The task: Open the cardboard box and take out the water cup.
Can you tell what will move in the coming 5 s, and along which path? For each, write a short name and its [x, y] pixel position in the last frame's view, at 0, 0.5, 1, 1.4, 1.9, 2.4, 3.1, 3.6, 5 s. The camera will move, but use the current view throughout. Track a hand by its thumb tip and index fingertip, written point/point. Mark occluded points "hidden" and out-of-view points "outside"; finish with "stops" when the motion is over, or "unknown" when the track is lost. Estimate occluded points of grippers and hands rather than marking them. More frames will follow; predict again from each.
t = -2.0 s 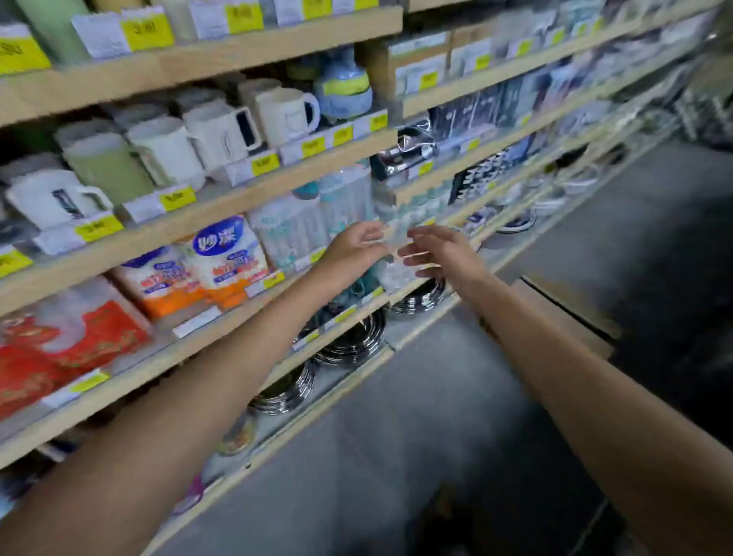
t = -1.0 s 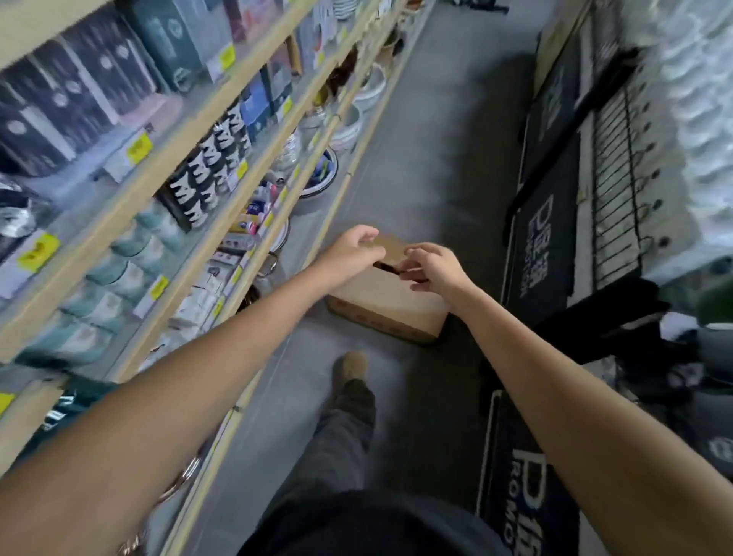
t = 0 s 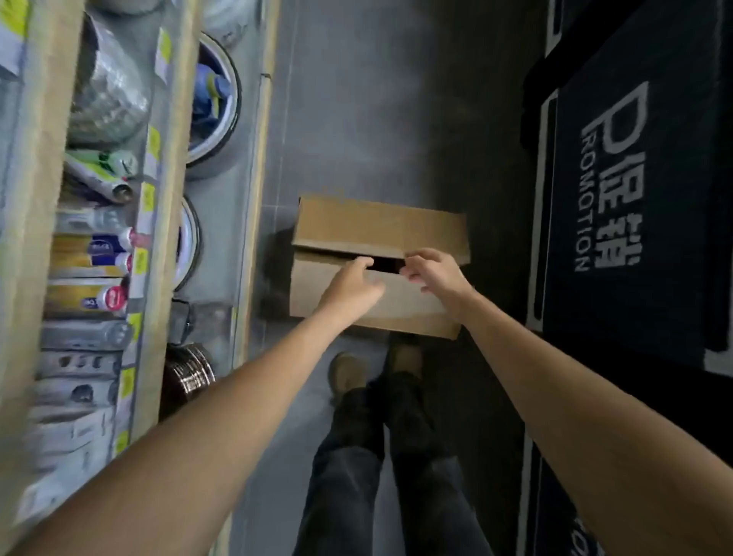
brown cardboard box: [380, 267] [381, 262] [380, 263] [375, 284] [379, 287] [377, 281] [386, 270] [387, 249] [385, 261]
left hand: [380, 277]/[371, 255] [383, 270]/[374, 255] [373, 283]/[376, 277] [363, 341]/[358, 332] [366, 336]/[356, 326] [372, 308]/[374, 307] [379, 243]/[370, 238] [401, 199]/[392, 176] [390, 272]/[390, 256]
right hand: [407, 259]/[401, 256] [400, 264]/[399, 260] [400, 283]/[400, 285] [391, 342]/[386, 345] [385, 338]/[385, 336] [399, 304]/[399, 300] [417, 249]/[418, 241] [417, 200]/[427, 180] [412, 274]/[411, 269]

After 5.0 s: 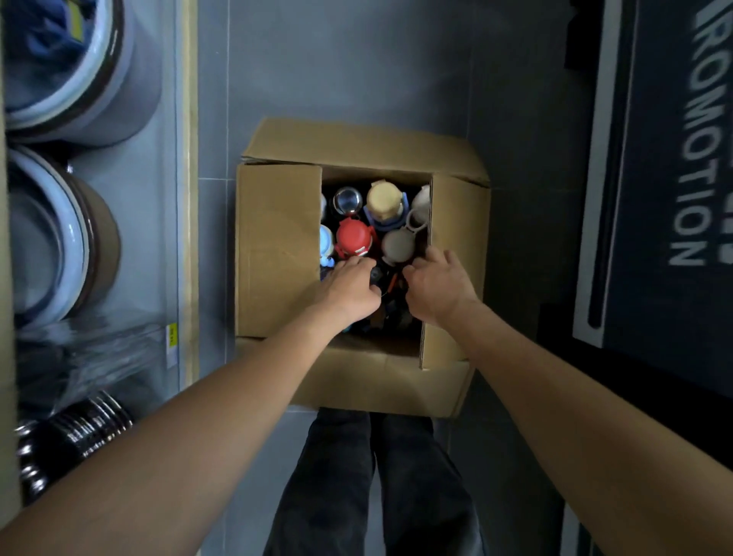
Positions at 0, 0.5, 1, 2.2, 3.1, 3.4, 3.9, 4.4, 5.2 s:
brown cardboard box: [364, 266] [393, 272] [370, 261] [354, 268] [313, 264] [326, 264] [341, 263] [351, 262] [357, 273]
left hand: [373, 283]/[373, 255] [448, 310]/[447, 286] [442, 307]/[440, 279] [290, 300]/[254, 283] [229, 303]/[184, 276] [244, 302]/[204, 277] [242, 320]/[224, 299] [235, 326]/[227, 305] [372, 349]/[369, 337]
right hand: [408, 285]/[406, 275] [489, 312]/[508, 297] [472, 307]/[492, 291] [282, 286]/[275, 296] [224, 280]/[221, 271] [262, 307]/[266, 304] [285, 354]/[288, 350] [297, 351]/[292, 341] [397, 355]/[395, 346]

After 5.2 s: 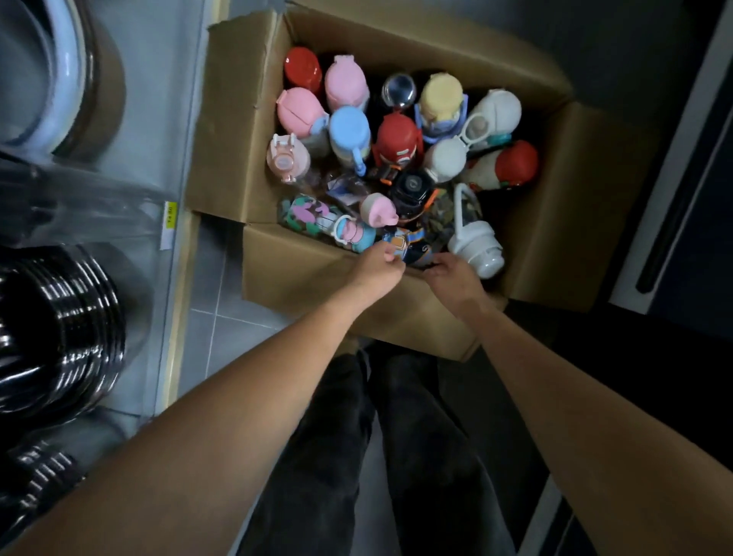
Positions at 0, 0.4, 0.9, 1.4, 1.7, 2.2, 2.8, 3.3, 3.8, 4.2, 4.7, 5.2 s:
clear bottle with blue lid and blue-orange strap: [407, 246] [420, 246] [416, 244] [416, 245] [416, 243] [422, 244] [426, 245] [426, 252] [420, 252] [419, 257] [397, 212] hidden
left hand: [400, 263]/[397, 253] [415, 261]/[417, 232] [400, 251]/[413, 224] [402, 256]/[407, 228] [404, 254]/[407, 242] [408, 250]/[416, 239] [420, 253]/[414, 253] [403, 249]/[391, 251] [394, 247]/[380, 254] [380, 260]/[367, 270] [364, 256]/[329, 167] unknown
right hand: [427, 275]/[424, 269] [415, 263]/[422, 254] [408, 247]/[434, 251] [420, 254]/[429, 255] [424, 252]/[430, 255] [426, 252]/[431, 253] [436, 254]/[441, 256] [458, 259]/[480, 248] [467, 247]/[487, 256] [469, 237]/[488, 253] [483, 159]/[489, 172] unknown

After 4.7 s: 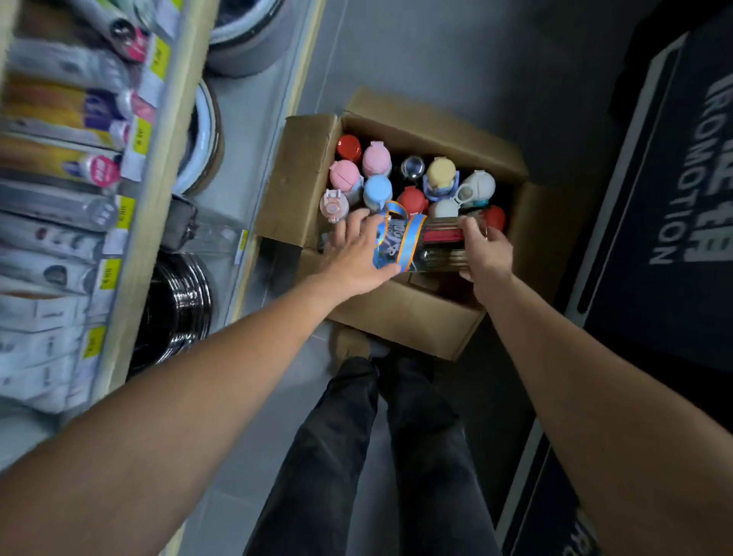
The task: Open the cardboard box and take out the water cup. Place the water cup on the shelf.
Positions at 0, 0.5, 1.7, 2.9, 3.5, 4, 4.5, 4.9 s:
clear bottle with blue lid and blue-orange strap: [412, 243] [294, 99] hidden hidden hidden hidden hidden hidden
left hand: [396, 264]/[379, 216] outside/[118, 12] unknown
right hand: [461, 217]/[466, 223] [436, 36]/[401, 98] unknown

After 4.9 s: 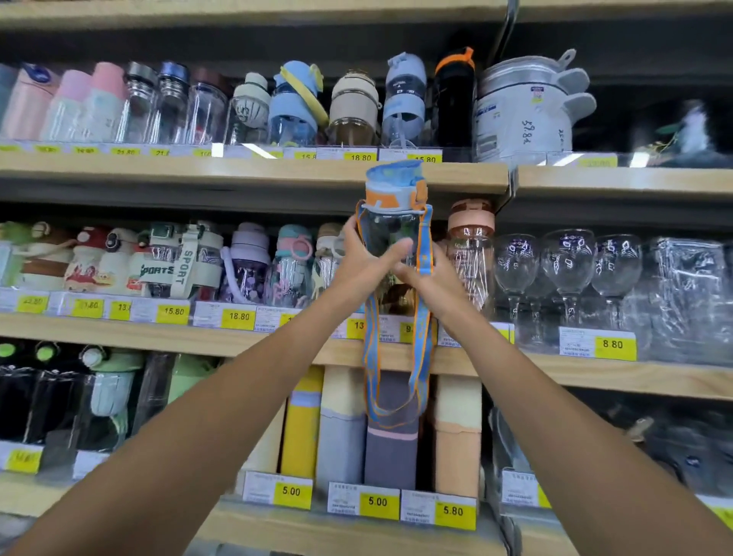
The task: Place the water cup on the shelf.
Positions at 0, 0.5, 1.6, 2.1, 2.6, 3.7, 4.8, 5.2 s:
clear bottle with blue lid and blue-orange strap: [396, 238] [367, 213] [343, 225] [365, 258] [362, 224] [368, 264] [416, 256] [412, 255]
left hand: [406, 245]/[362, 219] [395, 204]/[332, 194] [359, 219]/[309, 198] [323, 221]/[367, 238] [342, 192]/[310, 227] [374, 232]/[324, 275] [429, 255]/[388, 246] [416, 260]/[382, 247]
right hand: [390, 266]/[401, 242] [351, 294]/[430, 246] [429, 279]/[426, 292] [410, 284]/[408, 291] [394, 274]/[384, 293] [420, 289]/[412, 294] [422, 276]/[422, 271] [434, 285]/[428, 270]

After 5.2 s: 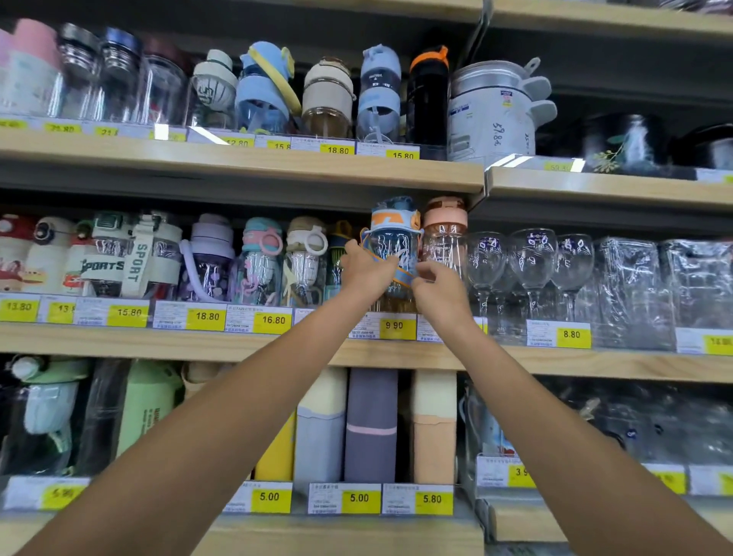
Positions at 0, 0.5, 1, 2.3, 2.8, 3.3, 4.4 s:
left hand: [395, 256]/[359, 243] [501, 388]/[504, 379] outside unknown
right hand: [414, 282]/[406, 267] [556, 398]/[538, 389] outside unknown

